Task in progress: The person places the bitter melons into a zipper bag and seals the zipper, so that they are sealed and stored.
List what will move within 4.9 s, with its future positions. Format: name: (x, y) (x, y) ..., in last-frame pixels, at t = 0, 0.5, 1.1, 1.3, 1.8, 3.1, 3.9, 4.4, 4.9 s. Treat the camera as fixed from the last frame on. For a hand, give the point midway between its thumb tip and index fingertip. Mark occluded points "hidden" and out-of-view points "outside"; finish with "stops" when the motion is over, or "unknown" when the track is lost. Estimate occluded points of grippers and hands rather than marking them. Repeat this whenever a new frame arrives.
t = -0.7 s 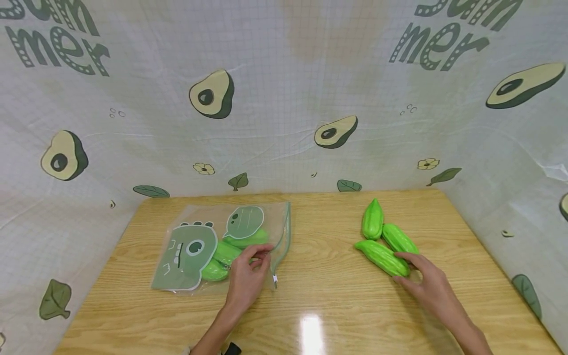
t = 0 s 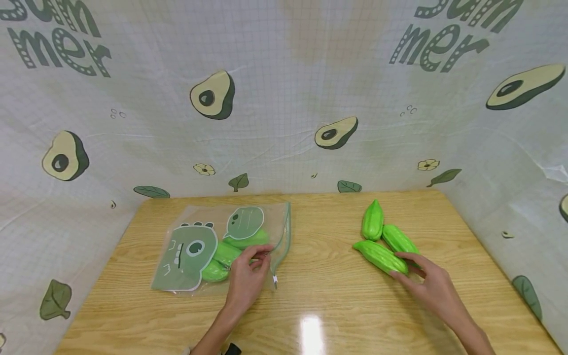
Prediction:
green bitter melon: (382, 257) (378, 255) (373, 249) (370, 246) (364, 243) (339, 236) (321, 234) (311, 233) (303, 232)
right hand: (399, 267) (398, 263) (394, 256) (391, 254) (383, 250) (359, 241) (340, 238) (329, 238) (320, 236)

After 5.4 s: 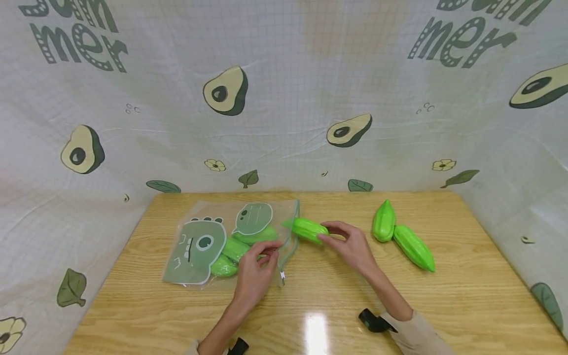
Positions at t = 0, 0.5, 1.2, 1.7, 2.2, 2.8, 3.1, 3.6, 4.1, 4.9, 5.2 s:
green bitter melon: (307, 230) (301, 230) (292, 233) (287, 235) (282, 235) (279, 234) (278, 232) (276, 232) (274, 231) stops
right hand: (322, 234) (316, 233) (306, 236) (300, 239) (295, 238) (293, 237) (292, 236) (288, 235) (286, 235) stops

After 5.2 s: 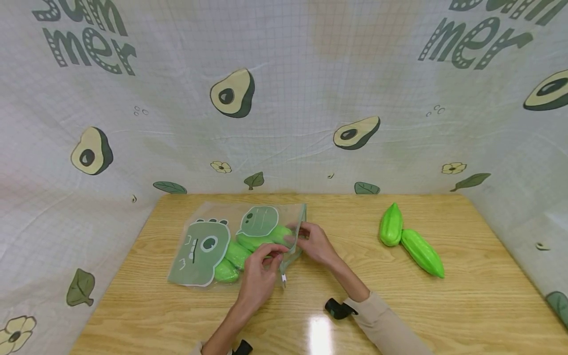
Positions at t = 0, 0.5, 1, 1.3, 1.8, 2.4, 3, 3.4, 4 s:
right hand: (288, 235) (287, 234) (284, 233) (284, 232) (283, 232) (292, 235) (299, 236) (305, 236) (319, 235)

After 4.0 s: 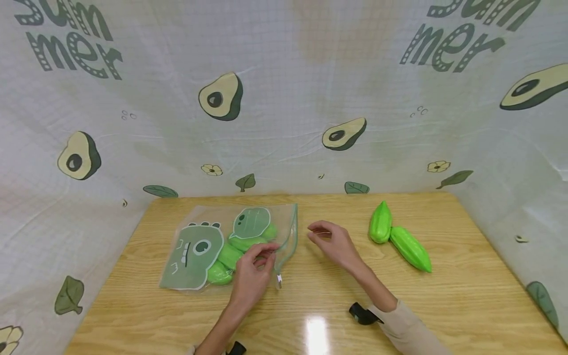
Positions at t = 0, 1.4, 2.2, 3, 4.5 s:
right hand: (310, 234) (353, 230) (371, 231) (377, 235) (379, 233)

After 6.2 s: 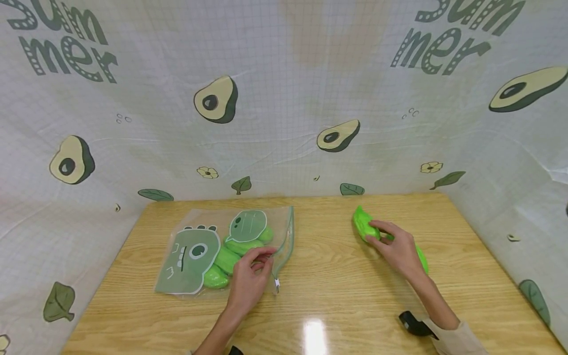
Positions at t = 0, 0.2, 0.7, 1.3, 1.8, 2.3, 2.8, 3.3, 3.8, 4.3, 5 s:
green bitter melon: (367, 226) (366, 226) (362, 227) (357, 227) (348, 229) (339, 230) (328, 233) (318, 236) (309, 238) (303, 240) (295, 240)
right hand: (373, 233) (373, 233) (373, 233) (370, 232) (363, 233) (354, 234) (345, 235) (336, 239) (326, 241) (318, 242) (306, 243)

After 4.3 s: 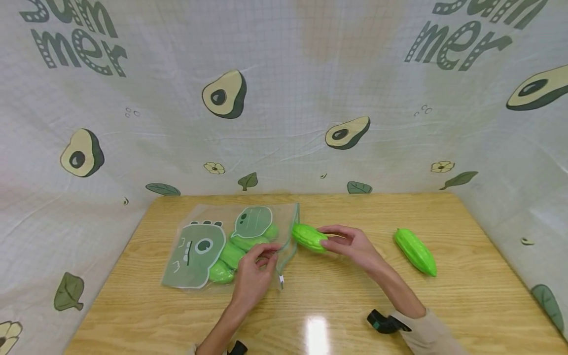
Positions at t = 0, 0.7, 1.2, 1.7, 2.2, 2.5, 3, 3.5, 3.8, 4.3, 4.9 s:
green bitter melon: (310, 238) (301, 238) (295, 238) (290, 238) (286, 238) (283, 238) (280, 237) (278, 237) (275, 236) (272, 236) (269, 235)
right hand: (324, 240) (312, 241) (306, 242) (301, 243) (295, 243) (293, 243) (290, 243) (288, 242) (286, 242) stops

